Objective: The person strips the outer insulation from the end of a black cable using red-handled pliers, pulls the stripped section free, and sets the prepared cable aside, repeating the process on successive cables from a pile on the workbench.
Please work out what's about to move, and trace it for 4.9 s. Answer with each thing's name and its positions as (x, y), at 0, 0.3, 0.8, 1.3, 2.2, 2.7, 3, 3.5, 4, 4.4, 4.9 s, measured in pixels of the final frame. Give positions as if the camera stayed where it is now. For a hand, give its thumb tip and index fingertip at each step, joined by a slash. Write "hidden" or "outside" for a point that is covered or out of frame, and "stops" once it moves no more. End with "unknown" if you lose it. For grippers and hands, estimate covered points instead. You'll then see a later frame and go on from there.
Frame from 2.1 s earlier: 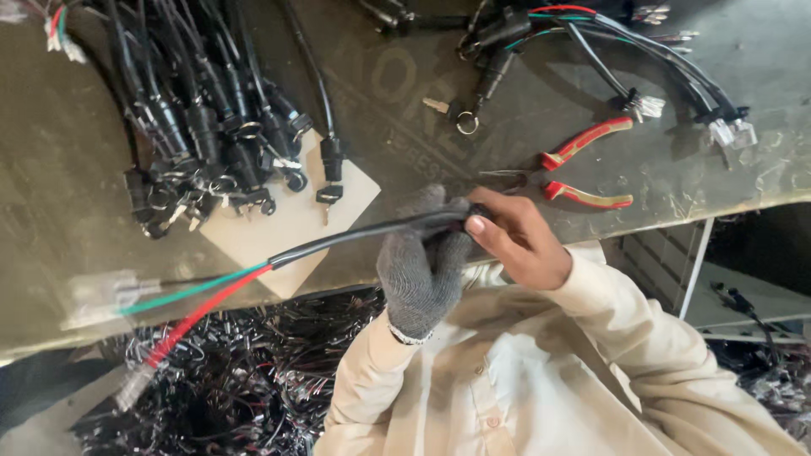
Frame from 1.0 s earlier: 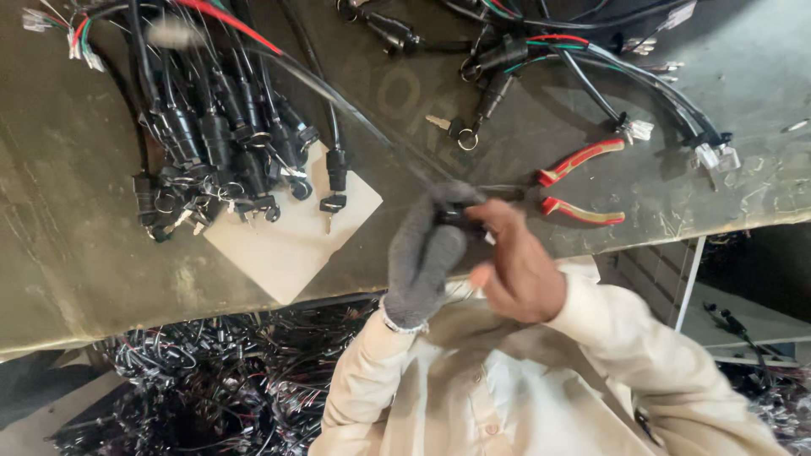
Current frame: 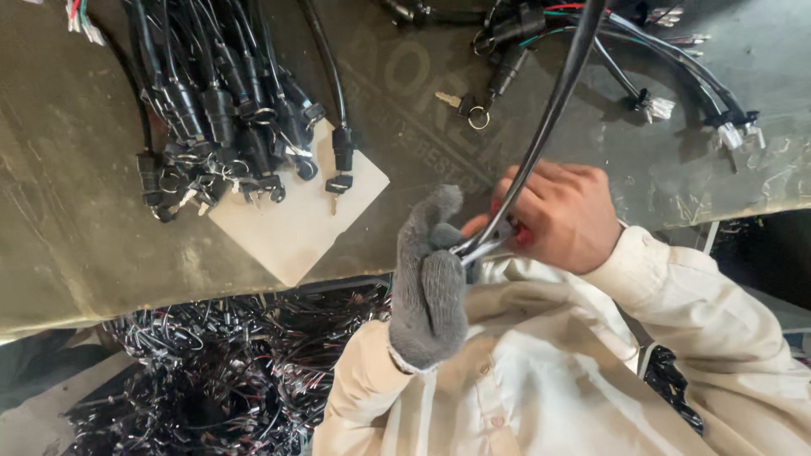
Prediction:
red and yellow pliers: (509, 232) (497, 215) (503, 232) (493, 237) (488, 200) (527, 160) stops
black cable with key switch: (555, 108) (499, 105) (565, 116) (566, 112) (529, 111) (336, 51) stops
black cable with key switch: hidden hidden hidden hidden hidden hidden (632, 39) (466, 247) (479, 240) (603, 287) (479, 199)
left hand: (470, 265)/(444, 210) (465, 265)/(436, 203) (464, 251)/(429, 204) (465, 241)/(432, 193) (454, 230)/(411, 172) (430, 170)/(397, 105) (475, 209)/(489, 155) (505, 247)/(510, 226) (440, 234)/(448, 217) (590, 332)/(600, 329) (483, 218)/(475, 198)
right hand: (472, 232)/(506, 212) (482, 238)/(494, 197) (500, 236)/(508, 209) (487, 241)/(491, 210) (465, 210)/(494, 169) outside (611, 135)/(573, 139) (539, 216)/(527, 225) (460, 261)/(465, 247) (679, 338)/(615, 341) (625, 130)/(657, 86)

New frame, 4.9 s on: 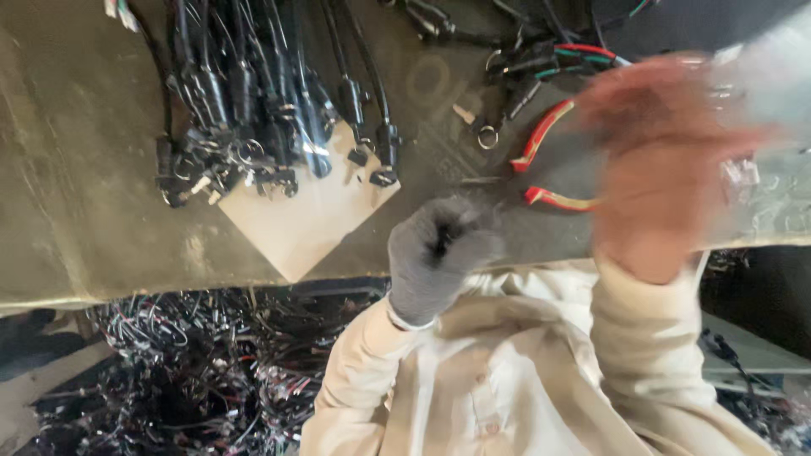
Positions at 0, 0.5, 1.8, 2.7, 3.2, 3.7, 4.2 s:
red and yellow pliers: (533, 179) (533, 179) (533, 179) (533, 179) (536, 180) (507, 235) (494, 225)
black cable with key switch: (488, 209) (382, 260) (377, 200) (386, 133) (447, 97) (577, 126) (466, 107)
left hand: (490, 227)/(483, 208) (484, 257)/(469, 236) (480, 235)/(470, 206) (477, 250)/(486, 203) (458, 238)/(454, 193) (480, 275)/(465, 218) (473, 254)/(447, 199)
right hand: (630, 155)/(662, 116) (508, 255)/(498, 210) (489, 239)/(476, 239) (502, 233)/(507, 211) (522, 204)/(554, 162) (474, 237)/(501, 220) (488, 243)/(486, 200)

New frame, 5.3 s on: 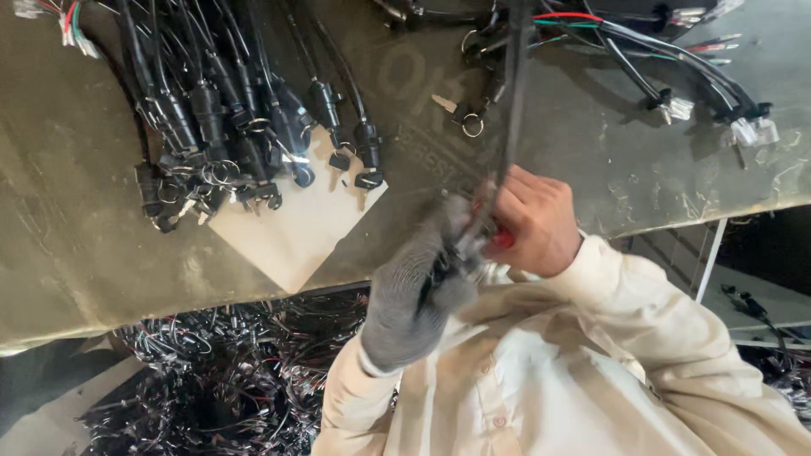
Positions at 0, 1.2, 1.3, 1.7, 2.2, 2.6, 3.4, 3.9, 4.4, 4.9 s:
red and yellow pliers: (497, 236) (500, 162) stops
black cable with key switch: (640, 41) (565, 179) (535, 109) (430, 330) (453, 240) (636, 283) (355, 196) (354, 246) (350, 243) (374, 216)
left hand: (460, 268)/(451, 211) (514, 242)/(507, 195) (511, 256)/(509, 229) (476, 218)/(499, 201) (424, 256)/(445, 216) (603, 335)/(566, 271) (467, 234)/(445, 200) (457, 254)/(433, 232) (474, 246)/(449, 225) (481, 252)/(480, 210)
right hand: (485, 237)/(482, 209) (545, 201)/(557, 183) (533, 198)/(570, 141) (435, 373)/(419, 353) (471, 279)/(504, 259) outside (493, 246)/(481, 209) (491, 229)/(480, 198) (481, 241)/(476, 207) (489, 241)/(479, 221)

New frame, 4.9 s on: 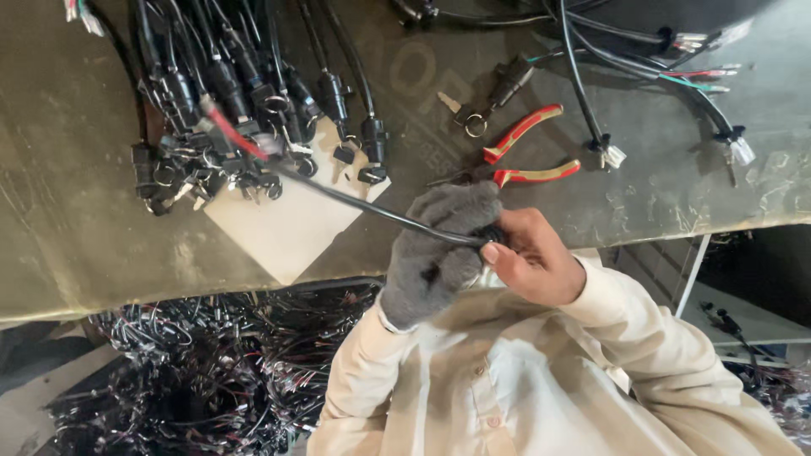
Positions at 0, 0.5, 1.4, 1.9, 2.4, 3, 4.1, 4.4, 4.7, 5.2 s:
red and yellow pliers: (504, 165) (504, 165) (590, 173) (504, 223) (500, 223) (490, 235) (508, 161) stops
black cable with key switch: (374, 210) (363, 211) (541, 106) (569, 159) (505, 113) (524, 102) (231, 56) hidden hidden hidden
black cable with key switch: (566, 35) (566, 35) (566, 35) (566, 35) (566, 35) (566, 35) (566, 35) outside (588, 203) (494, 256)
left hand: (480, 251)/(482, 210) (479, 270)/(485, 252) (482, 268)/(472, 201) (485, 300)/(480, 220) (475, 256)/(438, 201) (446, 239)/(435, 194) (312, 159)/(195, 116) (436, 177)/(387, 111) (497, 195)/(456, 140) (470, 217)/(486, 195)
right hand: (488, 241)/(478, 221) (488, 268)/(464, 259) (550, 199)/(540, 191) (472, 220)/(512, 203) (479, 228)/(500, 205) (476, 251)/(493, 218) (509, 104)/(556, 54) outside (608, 176)/(602, 173) (502, 291)/(473, 296)

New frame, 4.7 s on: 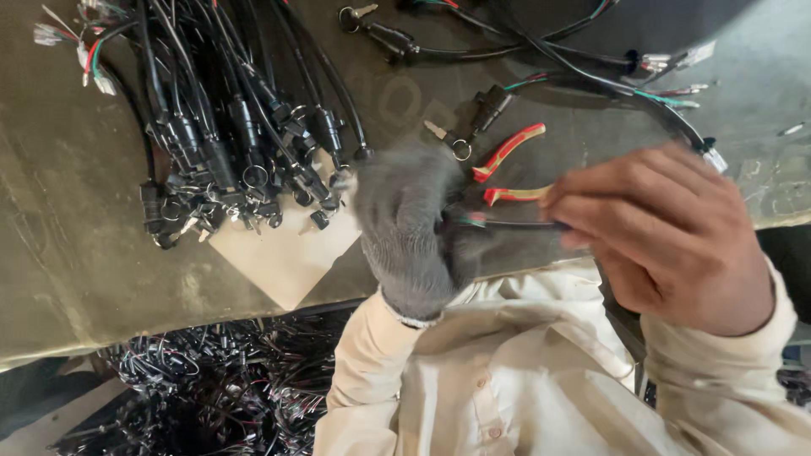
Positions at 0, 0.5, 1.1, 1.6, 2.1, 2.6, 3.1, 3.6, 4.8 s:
black cable with key switch: (551, 225) (477, 275) (420, 256) (578, 311) (340, 195) (350, 248) (357, 269) (345, 245) (355, 179)
left hand: (482, 216)/(441, 168) (461, 237)/(475, 215) (426, 287)/(441, 237) (564, 323)/(545, 285) (437, 238)/(443, 219) (451, 246)/(445, 231) (467, 265)/(457, 241) (450, 248)/(440, 235) (459, 261)/(464, 253)
right hand: (581, 195)/(574, 193) (489, 307)/(465, 313) (492, 272)/(511, 243) (756, 386)/(723, 374) (461, 268)/(471, 195) (496, 246)/(471, 230) (479, 262)/(470, 229) (464, 261)/(452, 231) (469, 271)/(453, 249)

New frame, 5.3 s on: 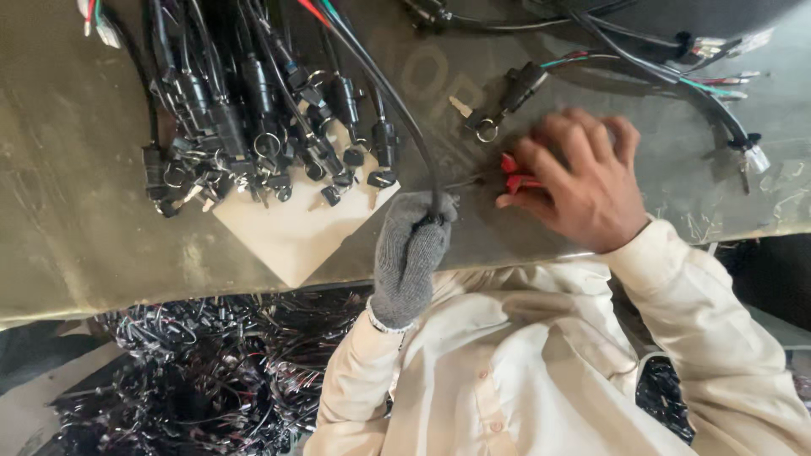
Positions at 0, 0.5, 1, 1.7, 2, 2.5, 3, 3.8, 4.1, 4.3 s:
red and yellow pliers: (513, 175) (516, 229) (502, 223) (512, 235) (507, 232) (500, 227) (535, 158) stops
black cable with key switch: (390, 95) (556, 114) (491, 110) (546, 118) (532, 110) (552, 105) hidden hidden (332, 53) (332, 53)
black cable with key switch: (627, 61) (627, 61) (627, 61) (627, 61) (627, 61) (627, 61) (620, 67) (607, 79) (563, 65) (581, 128)
left hand: (435, 227)/(442, 192) (488, 287)/(485, 228) (479, 269)/(448, 204) (467, 246)/(443, 211) (477, 266)/(450, 204) (471, 245)/(447, 184) (412, 187)/(357, 115) (434, 195)/(397, 135) (531, 251)/(540, 235) (503, 249)/(515, 230)
right hand: (504, 206)/(525, 148) (493, 232)/(510, 208) (497, 241)/(499, 202) (502, 246)/(520, 222) (486, 244)/(507, 221) (489, 228)/(494, 196) unknown

